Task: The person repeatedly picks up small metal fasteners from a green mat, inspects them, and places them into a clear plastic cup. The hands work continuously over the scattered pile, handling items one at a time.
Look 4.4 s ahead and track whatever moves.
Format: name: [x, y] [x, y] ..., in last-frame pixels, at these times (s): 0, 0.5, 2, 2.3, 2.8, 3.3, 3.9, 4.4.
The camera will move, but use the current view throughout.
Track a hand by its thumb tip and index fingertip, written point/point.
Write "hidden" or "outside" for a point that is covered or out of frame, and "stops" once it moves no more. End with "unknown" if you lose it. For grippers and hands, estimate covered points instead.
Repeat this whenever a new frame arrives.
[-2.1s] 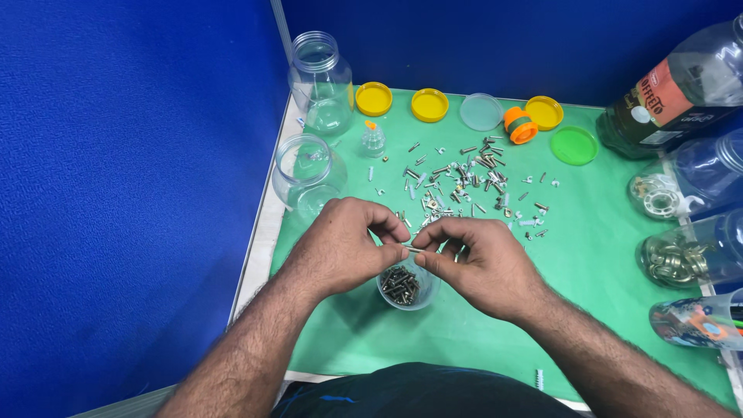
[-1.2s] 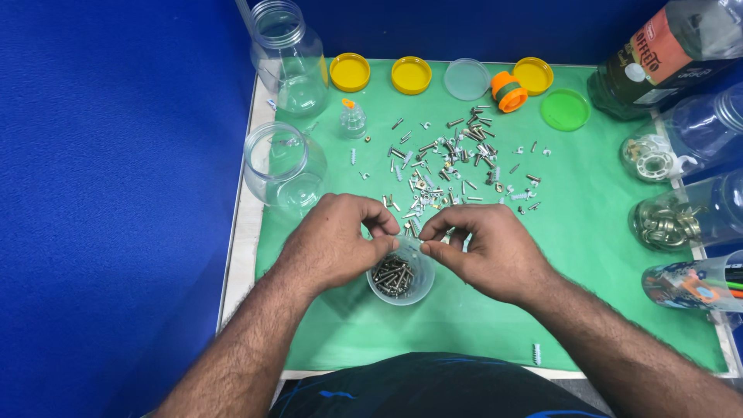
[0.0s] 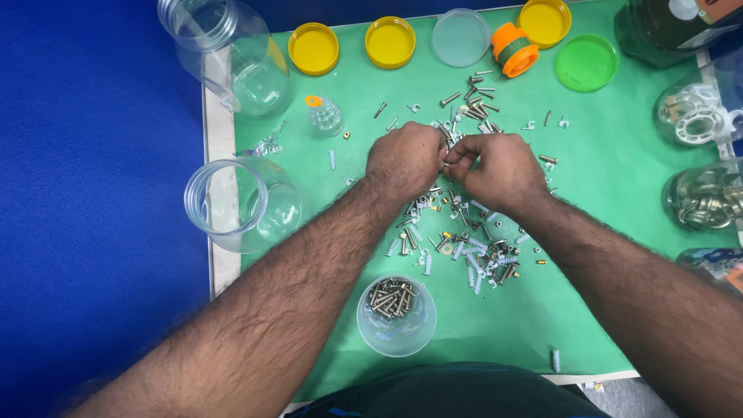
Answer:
brass-toned screw: [446, 164] [429, 216] [332, 314] hidden hidden hidden hidden hidden
long metal bolt: [407, 136] [407, 136] [407, 136] [407, 136] [407, 136] [416, 129] [425, 143] [434, 156]
left hand: [437, 159]/[435, 159] [418, 224]/[415, 212] [326, 336]/[320, 319] [322, 316]/[325, 308] [352, 200]/[348, 192] [391, 142]/[392, 140] [410, 139]/[403, 119] [419, 174]/[406, 165]
right hand: [450, 175]/[453, 164] [429, 230]/[438, 213] [330, 328]/[347, 301] [343, 311]/[352, 292] [416, 201]/[422, 189] [417, 127]/[415, 112] [420, 124]/[425, 121] [427, 159]/[430, 165]

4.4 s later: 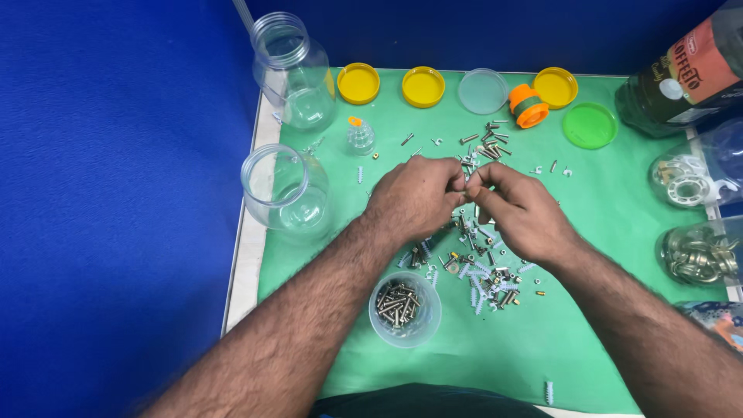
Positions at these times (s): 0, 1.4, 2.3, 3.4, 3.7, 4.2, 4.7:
long metal bolt: [466, 192] [417, 297] hidden hidden hidden hidden hidden
small metal fastener: hidden hidden [452, 171] [452, 233] hidden hidden hidden
left hand: [464, 203]/[452, 193] [407, 320]/[410, 295] [441, 173]/[444, 169] [447, 240]/[446, 230] [408, 270]/[406, 257] [434, 249]/[429, 235] [483, 242]/[479, 228]
right hand: [473, 191]/[473, 197] [438, 332]/[433, 308] [461, 178]/[460, 164] [455, 235]/[457, 229] [481, 265]/[484, 254] [482, 276]/[484, 261] [488, 265]/[490, 255]

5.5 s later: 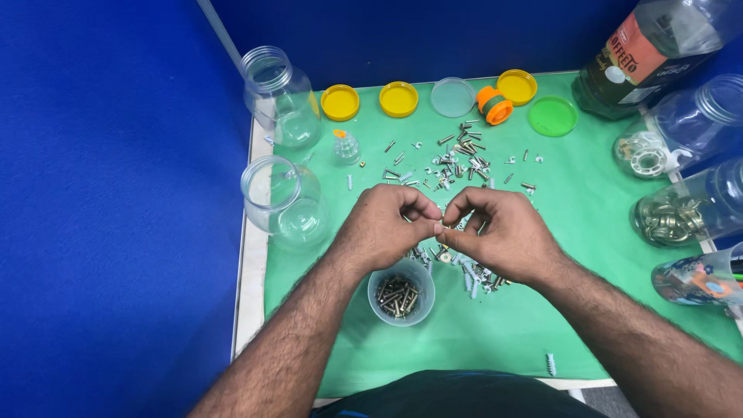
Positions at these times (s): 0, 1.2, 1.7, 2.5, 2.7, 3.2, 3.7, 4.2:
dark metal screw: hidden hidden hidden hidden hidden [419, 256] [394, 292] hidden
left hand: [438, 229]/[433, 219] [396, 266]/[393, 254] [484, 223]/[484, 211] [513, 214]/[476, 203] [498, 204]/[464, 200] [415, 266]/[410, 251] [386, 301]/[385, 286] [395, 261]/[396, 249]
right hand: [441, 237]/[451, 227] [419, 279]/[424, 264] [505, 246]/[509, 229] [499, 231]/[502, 214] [495, 217]/[490, 198] [427, 266]/[429, 255] [404, 299]/[396, 284] [449, 269]/[454, 260]

